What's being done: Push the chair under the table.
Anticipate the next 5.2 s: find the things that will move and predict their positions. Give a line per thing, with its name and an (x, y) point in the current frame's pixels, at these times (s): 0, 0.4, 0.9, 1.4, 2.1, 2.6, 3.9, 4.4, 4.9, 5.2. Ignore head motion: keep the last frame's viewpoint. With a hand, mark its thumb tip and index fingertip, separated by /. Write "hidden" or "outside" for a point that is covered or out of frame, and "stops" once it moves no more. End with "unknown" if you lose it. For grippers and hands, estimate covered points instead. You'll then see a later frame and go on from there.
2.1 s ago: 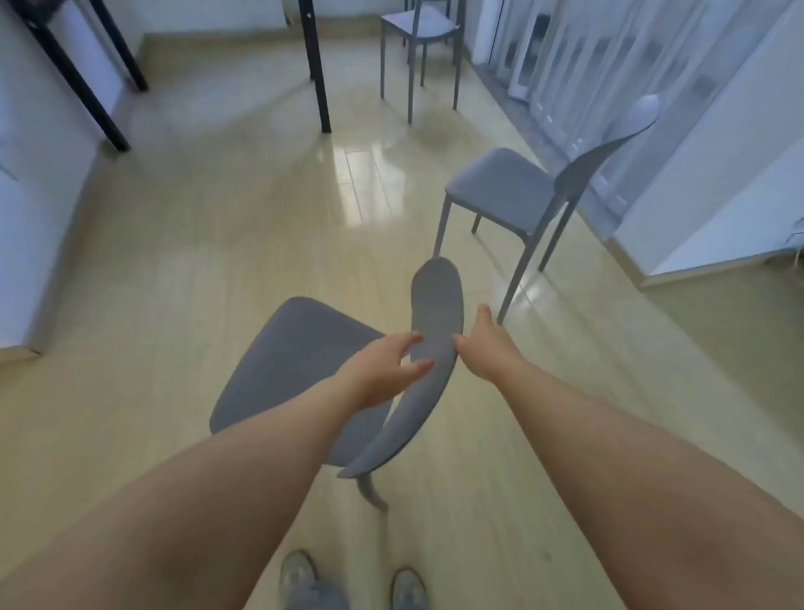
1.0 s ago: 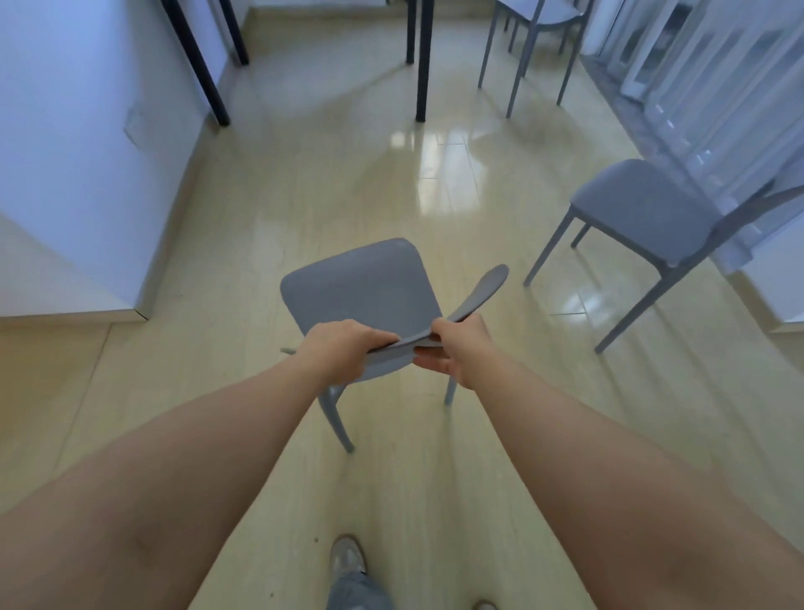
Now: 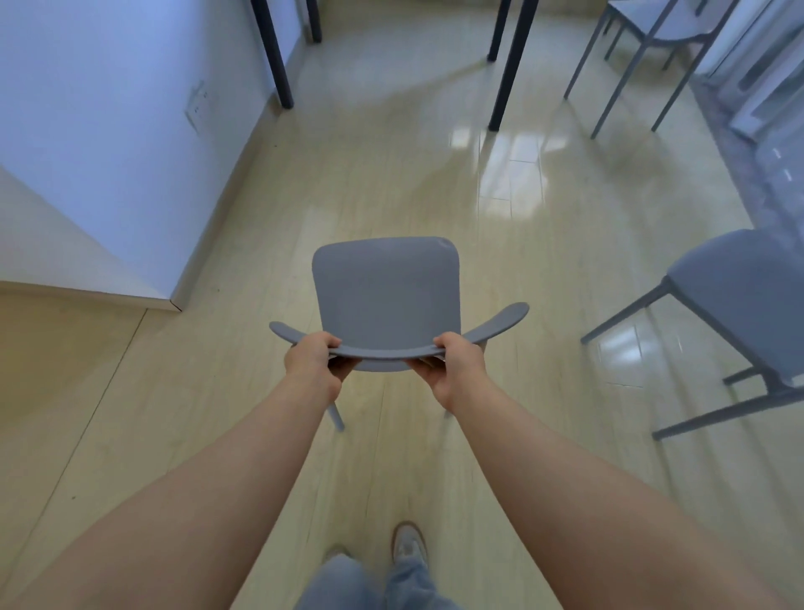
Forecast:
gray plastic chair: (389, 306) (353, 241) (325, 176) (321, 117) (301, 71) (310, 34) (325, 22) (326, 33) stops
left hand: (340, 345)/(335, 337) (293, 255)/(290, 250) (265, 170)/(263, 169) (260, 93)/(259, 85) (242, 24)/(235, 21) outside outside outside outside outside
right hand: (430, 343)/(433, 332) (370, 256)/(374, 252) (333, 166)/(338, 166) (321, 88)/(328, 95) (294, 30)/(303, 40) outside outside outside outside (341, 1)/(340, 3)

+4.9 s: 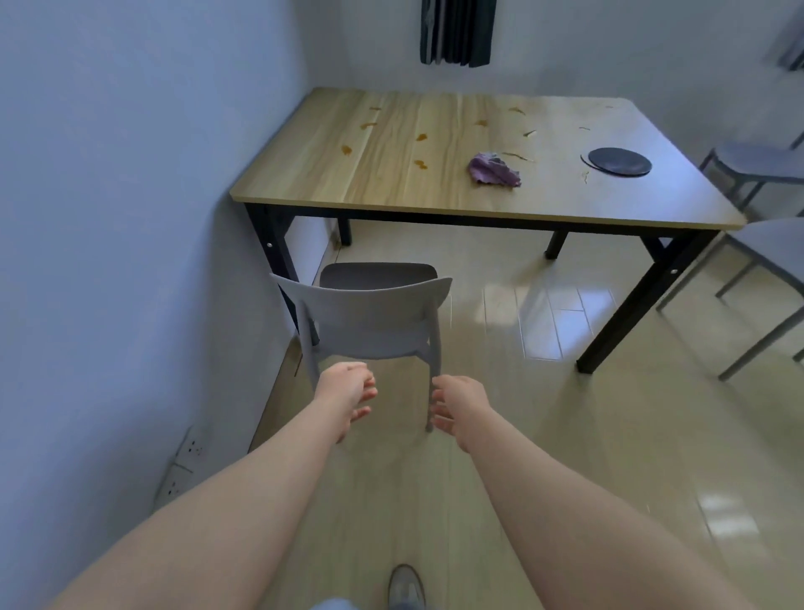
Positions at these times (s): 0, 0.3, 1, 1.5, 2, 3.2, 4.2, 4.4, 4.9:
left hand: (365, 374)/(372, 363) (404, 509)/(418, 500) outside unknown
right hand: (430, 383)/(426, 383) (467, 520)/(463, 521) outside unknown

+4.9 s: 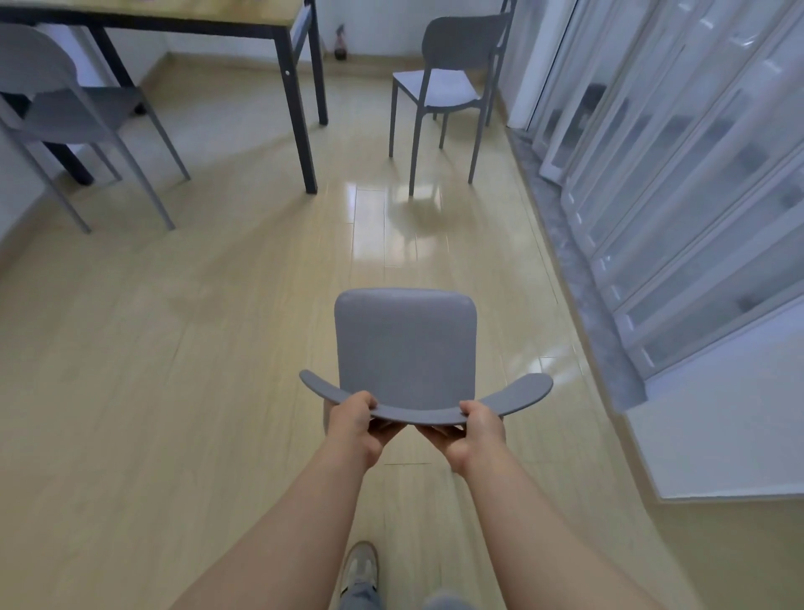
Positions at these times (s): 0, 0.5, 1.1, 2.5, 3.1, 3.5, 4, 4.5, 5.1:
gray plastic chair: (407, 355) (404, 327) (382, 303) (241, 184) (241, 153) (240, 149) (233, 122) (233, 132) (231, 130)
left hand: (378, 409)/(373, 393) (365, 300)/(368, 295) (348, 196)/(348, 190) (158, 86)/(153, 87) (142, 26)/(136, 21) (131, 7)/(130, 12) (131, 23)/(123, 13) (134, 40)/(129, 31) (142, 38)/(144, 45)
right hand: (451, 405)/(450, 400) (434, 303)/(436, 302) (407, 188)/(414, 191) (195, 62)/(210, 64) (176, 15)/(190, 19) outside/(176, 0) (171, 28)/(186, 30) (172, 43)/(187, 48) (169, 40)/(186, 42)

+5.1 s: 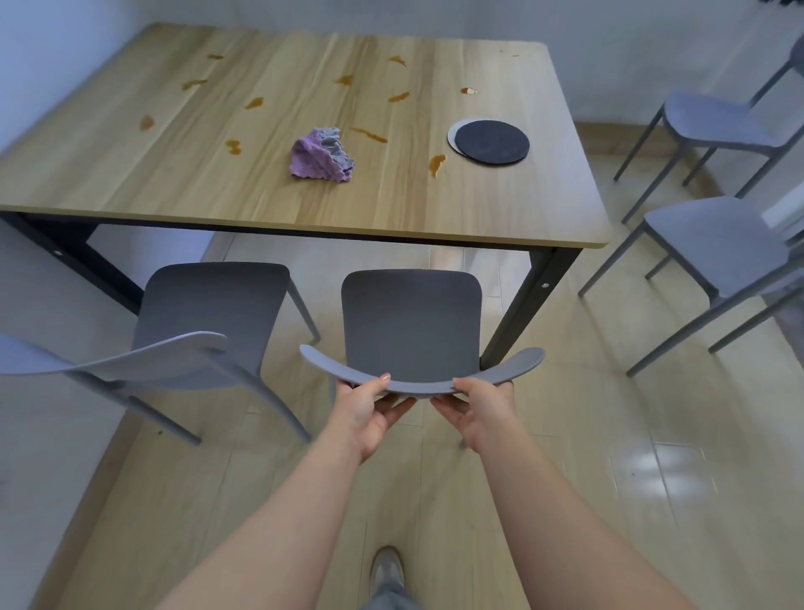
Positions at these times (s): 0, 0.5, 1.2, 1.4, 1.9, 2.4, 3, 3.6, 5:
gray plastic chair: (729, 247) (729, 247) (729, 247) (729, 247) (729, 247) (729, 247) (729, 247) (721, 246) (656, 190)
left hand: (393, 380)/(378, 364) (390, 382)/(375, 366) (605, 434)/(620, 434) (741, 449)/(746, 438) outside outside outside outside (750, 148)/(746, 130)
right hand: (447, 385)/(471, 370) (449, 393)/(468, 383) (675, 468)/(651, 460) outside/(786, 475) outside outside outside outside (794, 148)/(794, 140)

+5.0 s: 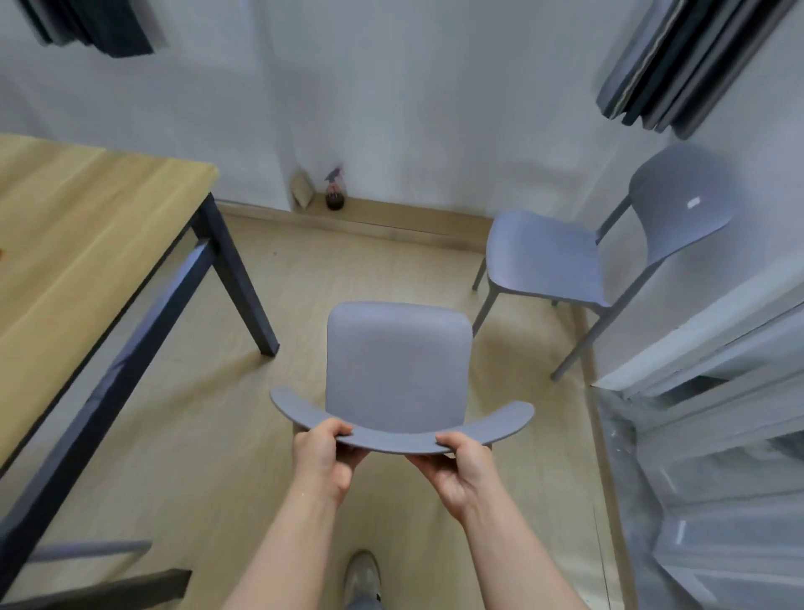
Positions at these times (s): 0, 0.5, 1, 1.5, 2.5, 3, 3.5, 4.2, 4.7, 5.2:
gray plastic chair: (398, 375) (378, 309) (363, 251) (314, 211) (229, 172) (178, 169) (131, 164) (33, 164) outside outside
left hand: (350, 435)/(335, 408) (342, 311)/(332, 293) (345, 224)/(326, 216) (294, 167)/(282, 163) (197, 102)/(185, 102) (160, 102)/(141, 105) (119, 94)/(105, 85) outside outside outside
right hand: (427, 442)/(426, 429) (408, 310)/(404, 302) (402, 211)/(404, 198) (342, 155)/(343, 154) (236, 73)/(237, 72) (193, 73)/(190, 69) (143, 66)/(134, 61) (34, 68)/(29, 74) outside outside

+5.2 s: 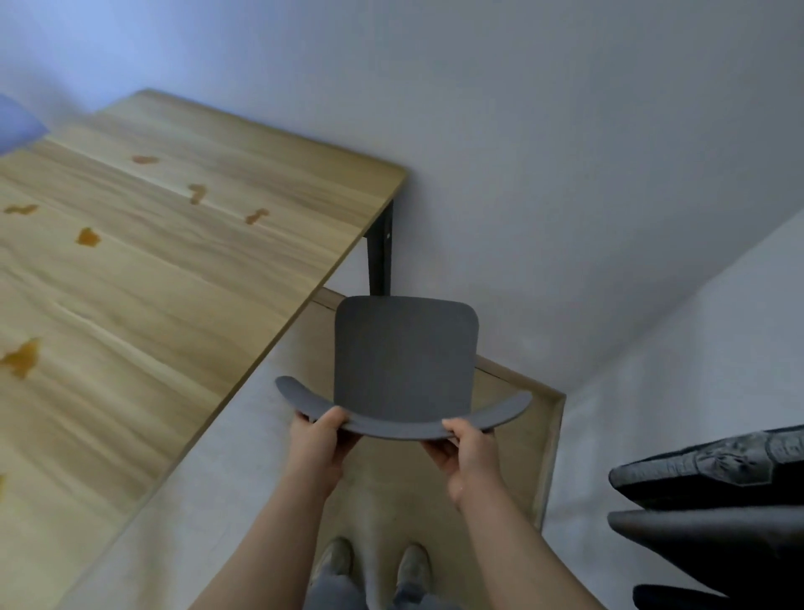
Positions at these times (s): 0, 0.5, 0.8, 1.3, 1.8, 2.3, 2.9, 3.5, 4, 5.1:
gray plastic chair: (404, 367) (404, 366) (400, 369) (397, 373) (387, 362) (401, 350) (396, 356) (395, 357) stops
left hand: (349, 411)/(334, 401) (340, 400)/(349, 414) (338, 406)/(328, 428) (372, 477)/(388, 438) (392, 435)/(416, 414) (440, 431)/(458, 391) (470, 428)/(478, 380) (482, 422)/(476, 390) (405, 461)/(416, 449) outside
right hand: (438, 422)/(447, 406) (374, 433)/(397, 410) (385, 443)/(400, 422) (433, 443)/(440, 424) (454, 404)/(458, 380) (493, 371)/(521, 345) (505, 372)/(533, 328) (510, 356)/(518, 342) (458, 482)/(446, 471) outside

